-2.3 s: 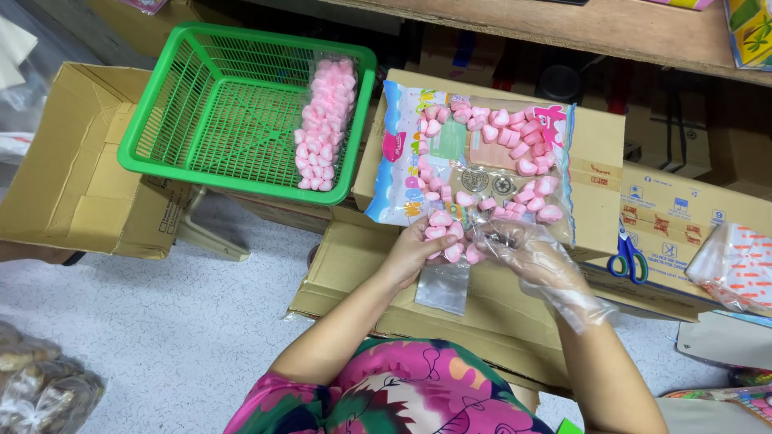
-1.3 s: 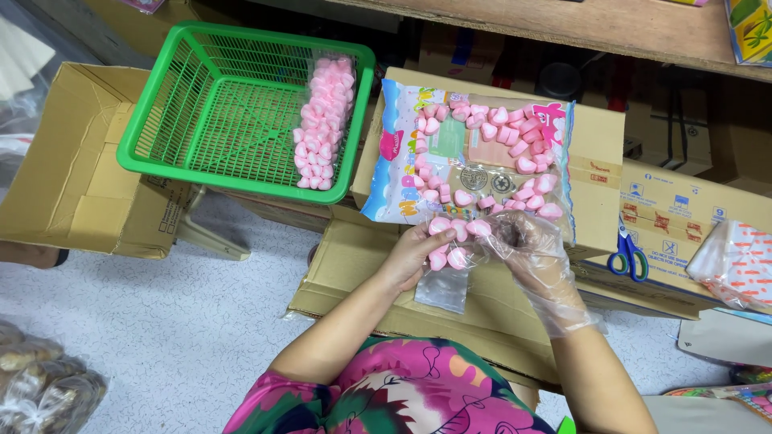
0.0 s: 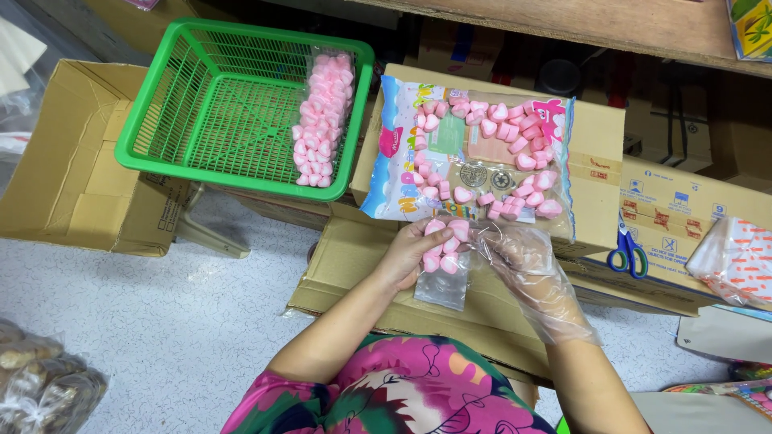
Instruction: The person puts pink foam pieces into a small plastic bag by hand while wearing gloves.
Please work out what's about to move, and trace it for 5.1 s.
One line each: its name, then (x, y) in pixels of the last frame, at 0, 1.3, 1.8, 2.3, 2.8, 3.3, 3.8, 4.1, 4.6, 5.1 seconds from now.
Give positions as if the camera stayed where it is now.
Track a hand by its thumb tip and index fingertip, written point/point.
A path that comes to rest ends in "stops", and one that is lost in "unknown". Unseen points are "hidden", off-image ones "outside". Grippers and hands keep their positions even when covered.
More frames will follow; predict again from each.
small clear plastic bag filled with pink hearts: (448, 245) (459, 251) (451, 251) (416, 235) (397, 227) (405, 227) (407, 221) (406, 222) (409, 222) (420, 221)
handful of pink foam hearts: hidden hidden hidden hidden hidden (489, 153) (503, 162) (497, 154) (490, 152) (473, 189)
left hand: (456, 227)/(458, 224) (455, 276)/(468, 219) (451, 225)/(456, 236) (427, 211)/(423, 215) (373, 202)/(412, 210) (382, 202)/(414, 206) (375, 198)/(407, 182) (377, 198)/(406, 183) (374, 200)/(422, 187) (421, 208)/(423, 203)
right hand: (474, 249)/(475, 238) (503, 241)/(501, 251) (483, 243)/(466, 234) (536, 173)/(513, 153) (444, 125)/(438, 112) (492, 137)/(481, 133) (500, 171)/(490, 144) (488, 161)/(488, 141) (491, 174)/(472, 155) (470, 180)/(463, 176)

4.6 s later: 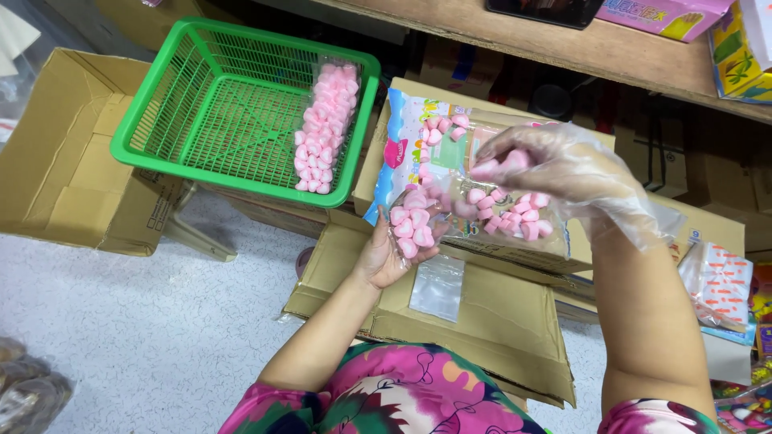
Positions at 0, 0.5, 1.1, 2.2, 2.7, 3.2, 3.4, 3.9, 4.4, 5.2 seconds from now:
small clear plastic bag filled with pink hearts: (413, 229) (427, 228) (453, 239) (454, 241) (456, 239) (457, 239) (456, 238) (457, 235) (461, 235) (395, 210)
handful of pink foam hearts: (503, 165) (484, 200) (491, 237) (483, 252) (492, 243) (486, 241) hidden hidden hidden hidden
left hand: (380, 205)/(427, 195) (428, 216)/(430, 211) (465, 243)/(456, 208) (464, 241)/(458, 212) (463, 245)/(455, 208) (467, 247)/(457, 209) (465, 242)/(454, 204) (465, 234)/(455, 206) (453, 219)/(454, 206) (386, 195)/(400, 192)
right hand: (503, 187)/(485, 167) (483, 191)/(474, 187) (496, 243)/(477, 229) (490, 248)/(483, 251) (495, 253)/(486, 231) (484, 246)/(484, 226) (486, 237)/(487, 228) (497, 229)/(502, 201) (496, 217)/(493, 214) (485, 185)/(490, 181)

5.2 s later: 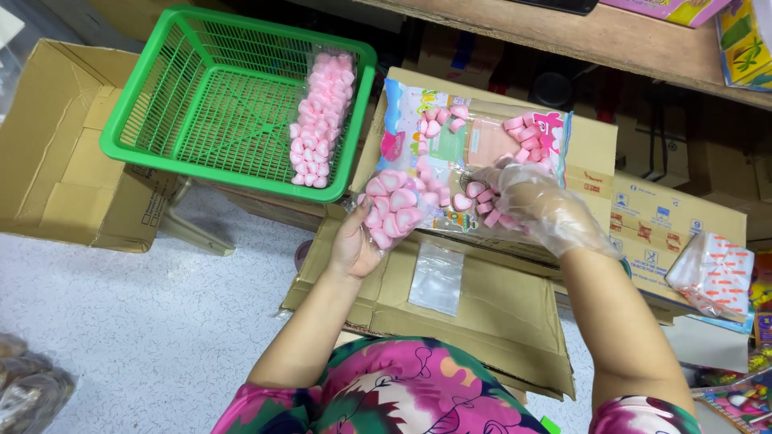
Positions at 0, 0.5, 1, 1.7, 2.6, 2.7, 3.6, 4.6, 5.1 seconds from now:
small clear plastic bag filled with pink hearts: (392, 207) (401, 211) (416, 212) (425, 212) (471, 237) (477, 239) (480, 246) stops
handful of pink foam hearts: (481, 195) (483, 188) (503, 162) (477, 182) (489, 216) hidden hidden hidden hidden
left hand: (382, 192)/(397, 189) (371, 201)/(392, 181) (391, 201)/(404, 179) (387, 198)/(413, 177) (481, 255)/(482, 225) (481, 258)/(481, 231) (480, 253)/(485, 237) (485, 251)/(492, 232) (489, 243)/(486, 238)
right hand: (484, 180)/(489, 175) (475, 181)/(469, 191) (517, 163)/(505, 135) (482, 175)/(488, 161) (502, 223)/(495, 217) (520, 216)/(508, 228) (505, 227)/(493, 217) (495, 223)/(504, 217) (488, 217)/(489, 207)

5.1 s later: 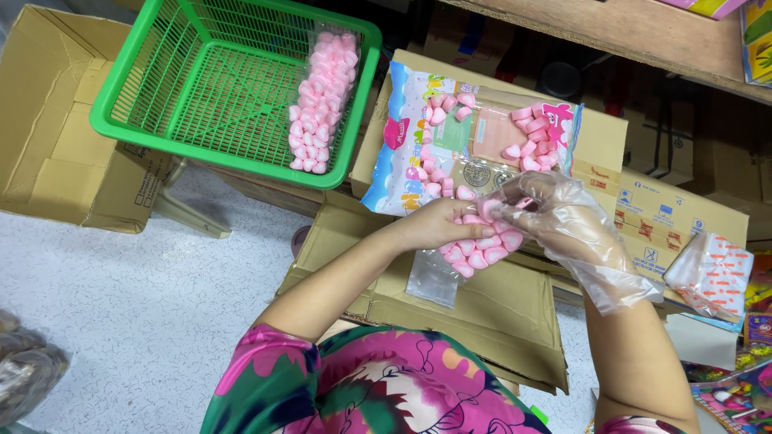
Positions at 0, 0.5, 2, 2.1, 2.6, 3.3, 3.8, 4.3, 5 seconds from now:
small clear plastic bag filled with pink hearts: (481, 239) (482, 234) (473, 204) (473, 201) (477, 197) (297, 126) (311, 135) stops
left hand: (494, 236)/(491, 231) (489, 229)/(490, 220) (446, 187)/(444, 175) (447, 178)/(446, 172) (466, 176)/(467, 164) (287, 94)/(287, 92) (302, 110)/(284, 106) (306, 102)/(306, 103) (295, 92)/(282, 84)
right hand: (495, 209)/(497, 200) (506, 199)/(506, 202) (511, 182)/(508, 191) (516, 178)/(511, 194) (523, 179)/(514, 188) (640, 275)/(633, 272) (601, 277)/(597, 269) (586, 282)/(581, 274) (424, 298)/(425, 286)

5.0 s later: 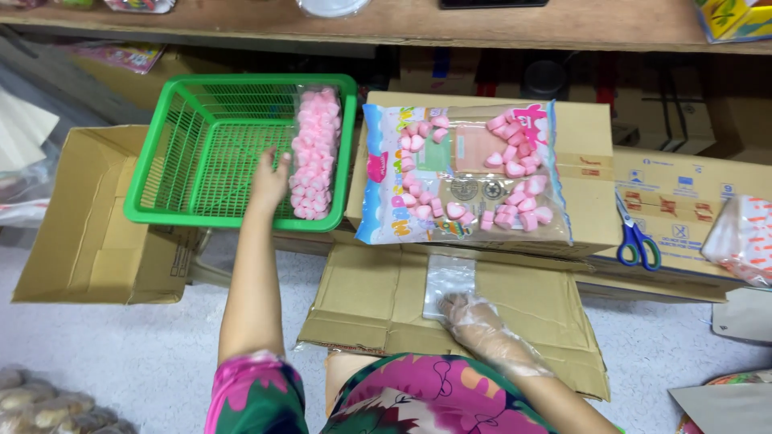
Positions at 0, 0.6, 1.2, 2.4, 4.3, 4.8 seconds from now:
small clear plastic bag: (450, 287) (449, 293) (455, 300) (443, 310) (420, 304) (420, 304)
left hand: (286, 153)/(276, 148) (445, 303)/(446, 278) (458, 322)/(449, 315) (431, 305)/(415, 314) (391, 298)/(416, 293) (391, 300)/(416, 293)
right hand: (443, 320)/(444, 308) (488, 290)/(472, 286) (464, 319)/(468, 314) (452, 334)/(458, 331) (454, 159)/(450, 136) (459, 137)/(465, 129)

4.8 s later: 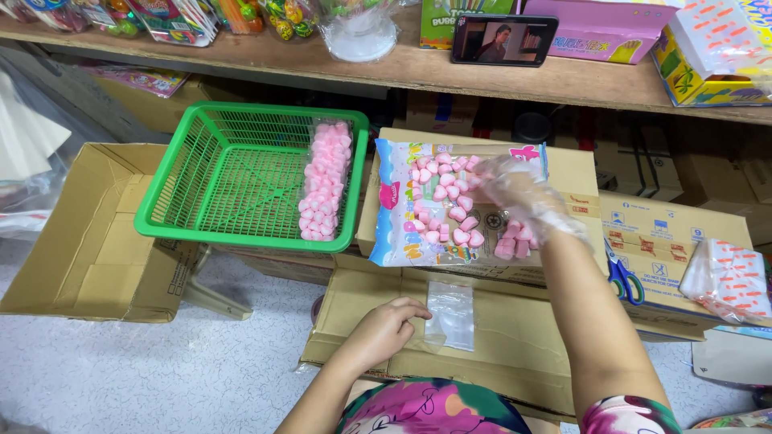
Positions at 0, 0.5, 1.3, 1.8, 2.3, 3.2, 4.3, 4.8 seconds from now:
small clear plastic bag: (425, 333) (414, 335) (424, 259) (465, 209) (461, 205) (451, 198) (449, 196) (461, 206)
handful of pink foam hearts: hidden hidden (463, 206) (519, 160) (495, 166) (508, 178) (509, 151) (472, 167)
left hand: (404, 324)/(429, 318) (395, 326)/(420, 318) (398, 246)/(429, 239) (468, 192)/(480, 189) (466, 191)/(475, 177) (451, 176)/(463, 159) (446, 179)/(459, 162) (469, 186)/(488, 165)
right hand: (477, 171)/(480, 165) (450, 188)/(436, 186) (453, 209)/(454, 206) (510, 173)/(509, 149) (505, 181)/(486, 157) (501, 180)/(501, 172) (496, 154)/(508, 150) (478, 184)/(483, 188)

